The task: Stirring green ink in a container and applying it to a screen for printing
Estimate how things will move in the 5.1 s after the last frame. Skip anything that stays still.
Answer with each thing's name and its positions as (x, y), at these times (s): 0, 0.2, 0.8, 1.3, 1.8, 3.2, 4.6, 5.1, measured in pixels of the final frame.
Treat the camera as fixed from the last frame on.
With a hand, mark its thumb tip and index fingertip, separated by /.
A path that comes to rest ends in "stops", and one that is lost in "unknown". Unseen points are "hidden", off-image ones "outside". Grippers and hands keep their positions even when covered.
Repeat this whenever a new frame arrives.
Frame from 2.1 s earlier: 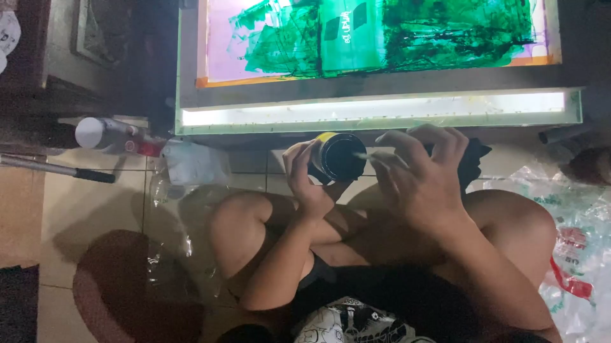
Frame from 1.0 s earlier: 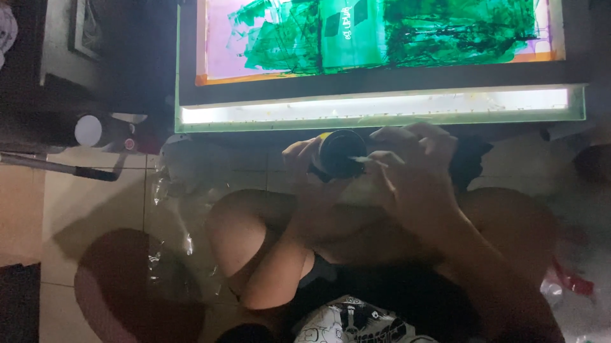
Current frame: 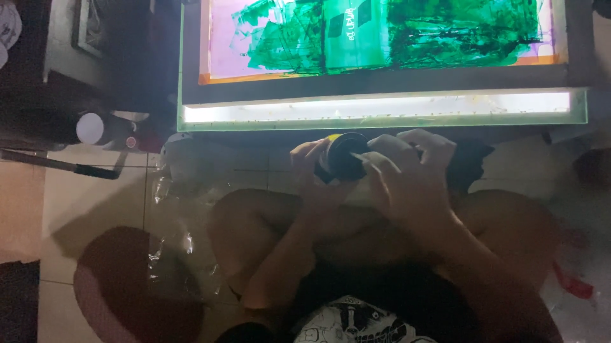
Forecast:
thin white stirring spoon: (366, 160) (356, 173) (361, 170) (363, 165) (366, 155) (365, 159) (370, 160) (383, 160)
left hand: (364, 169)/(322, 137) (359, 166)/(314, 152) (367, 172)/(323, 137) (370, 173)/(333, 136) (367, 168)/(329, 138) (362, 165)/(312, 143) (362, 169)/(319, 135) (371, 165)/(334, 137)
right hand: (368, 166)/(370, 157) (356, 176)/(359, 173) (363, 177)/(365, 168) (376, 177)/(369, 168) (375, 162)/(373, 144) (373, 159)/(370, 160) (377, 156)/(391, 147) (386, 168)/(384, 151)

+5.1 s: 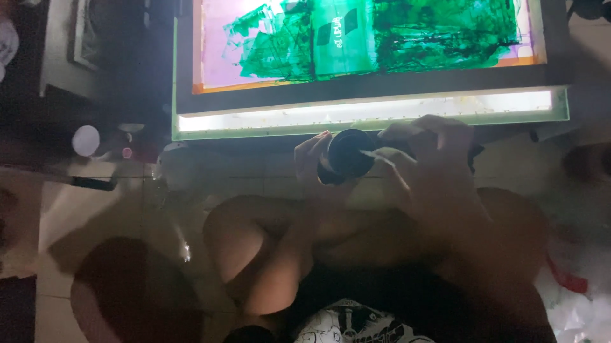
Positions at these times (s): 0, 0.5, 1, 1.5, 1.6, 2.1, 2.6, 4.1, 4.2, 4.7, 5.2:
ink jar with yellow label: (347, 155) (352, 152) (356, 157) (360, 161) (361, 160) (357, 159) (355, 163) (347, 171) (347, 171) (349, 175) (349, 178)
thin white stirring spoon: (376, 156) (384, 146) (378, 164) (387, 154) (389, 153) (382, 169) (379, 159) (365, 167) (365, 168) (368, 178) (371, 167)
left hand: (365, 163)/(328, 136) (374, 175)/(334, 130) (377, 175)/(342, 136) (373, 172)/(343, 138) (373, 173)/(345, 137) (371, 175)/(341, 139) (369, 179)/(337, 141) (370, 184)/(329, 148) (368, 185)/(330, 149) (370, 195)/(331, 151) (364, 196)/(336, 153)
right hand: (380, 164)/(377, 147) (387, 153)/(389, 138) (385, 175)/(381, 159) (406, 168)/(398, 147) (410, 166)/(399, 147) (396, 181)/(386, 159) (398, 170)/(390, 153) (386, 180)/(371, 164) (390, 182)/(371, 162) (389, 196)/(375, 175) (391, 181)/(378, 163)

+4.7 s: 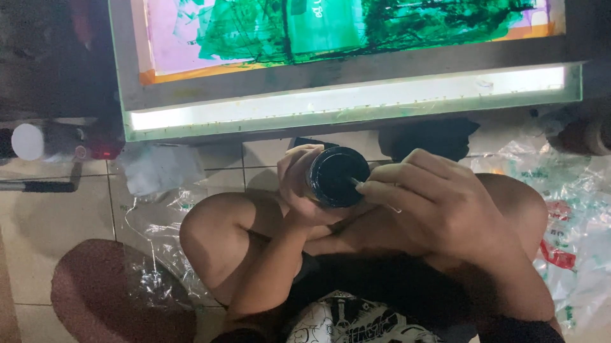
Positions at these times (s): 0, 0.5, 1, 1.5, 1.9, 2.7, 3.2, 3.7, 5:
ink jar with yellow label: (337, 177) (338, 179) (341, 179) (345, 173) (342, 171) (325, 165) stops
thin white stirring spoon: (359, 185) (363, 174) (364, 180) (371, 178) (380, 174) (372, 164) (372, 156) (382, 157) (381, 183)
left hand: (362, 197)/(315, 151) (355, 198)/(321, 151) (365, 196)/(323, 150) (361, 186)/(329, 148) (360, 180)/(321, 151) (337, 167)/(298, 157) (348, 162)/(299, 153) (343, 163)/(298, 155) (345, 178)/(301, 155)
right hand: (384, 203)/(367, 184) (385, 189)/(371, 171) (378, 199)/(371, 178) (393, 197)/(377, 176) (389, 181)/(382, 168) (379, 170)/(372, 160) (385, 151)/(372, 154) (393, 155)/(380, 153) (392, 189)/(386, 175)

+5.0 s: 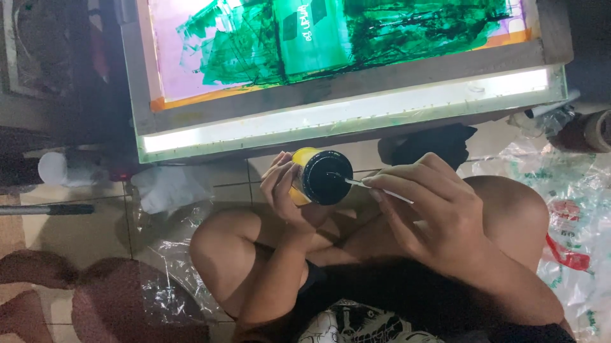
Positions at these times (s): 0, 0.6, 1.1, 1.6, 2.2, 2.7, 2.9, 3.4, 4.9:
thin white stirring spoon: (368, 187) (356, 191) (356, 188) (356, 188) (358, 191) (359, 190) (365, 186) (352, 178) (367, 169)
left hand: (340, 186)/(296, 166) (339, 178)/(296, 167) (340, 175)/(296, 165) (354, 193)/(297, 164) (342, 180)/(296, 162) (344, 180)/(296, 161) (344, 180)/(293, 160) (322, 173)/(290, 173) (328, 175)/(282, 169)
right hand: (379, 192)/(371, 179) (381, 211)/(368, 192) (394, 209)/(383, 197) (403, 220)/(393, 201) (401, 226)/(397, 213) (403, 209)/(399, 211) (374, 189)/(372, 185) (364, 184)/(350, 173) (378, 177)/(370, 166)

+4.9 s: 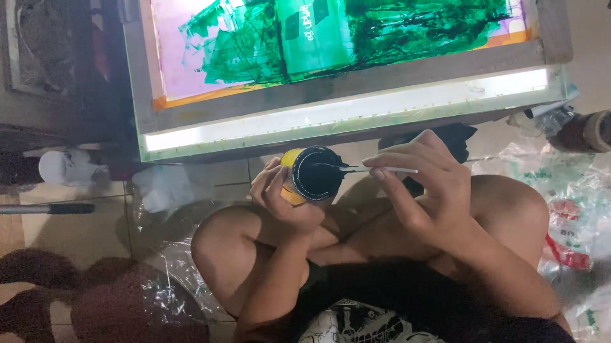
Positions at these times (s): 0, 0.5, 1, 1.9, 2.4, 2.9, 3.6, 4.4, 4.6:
thin white stirring spoon: (367, 169) (338, 179) (348, 189) (359, 162) (361, 168) (354, 184) (355, 184) (338, 181) (340, 181)
right hand: (378, 177)/(370, 166) (362, 197)/(341, 177) (362, 197)/(348, 185) (365, 167)/(355, 174) (363, 165)/(355, 163) (373, 199)/(359, 185) (378, 198)/(364, 186) (357, 202)/(344, 183) (363, 194)/(345, 179)

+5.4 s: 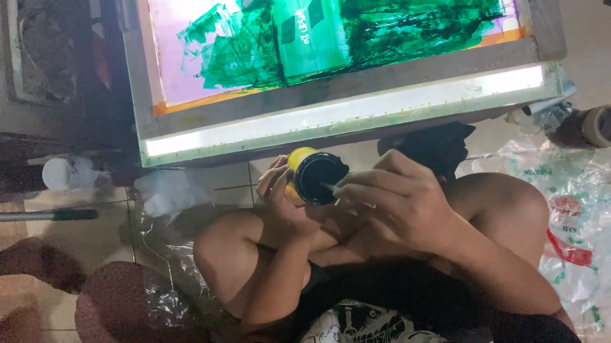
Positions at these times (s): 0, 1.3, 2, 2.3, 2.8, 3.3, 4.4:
ink jar with yellow label: (315, 176) (321, 178) (318, 184) (313, 185) (307, 182) (312, 183) (334, 178)
left hand: (331, 179)/(289, 173) (341, 176)/(294, 168) (333, 185)/(295, 167) (326, 187)/(292, 164) (321, 193)/(282, 164) (322, 197)/(280, 164) (355, 175)/(315, 152)
right hand: (358, 205)/(341, 191) (351, 200)/(337, 191) (360, 197)/(343, 189) (353, 196)/(340, 195) (352, 201)/(338, 194) (348, 202)/(333, 185) (363, 188)/(352, 183)

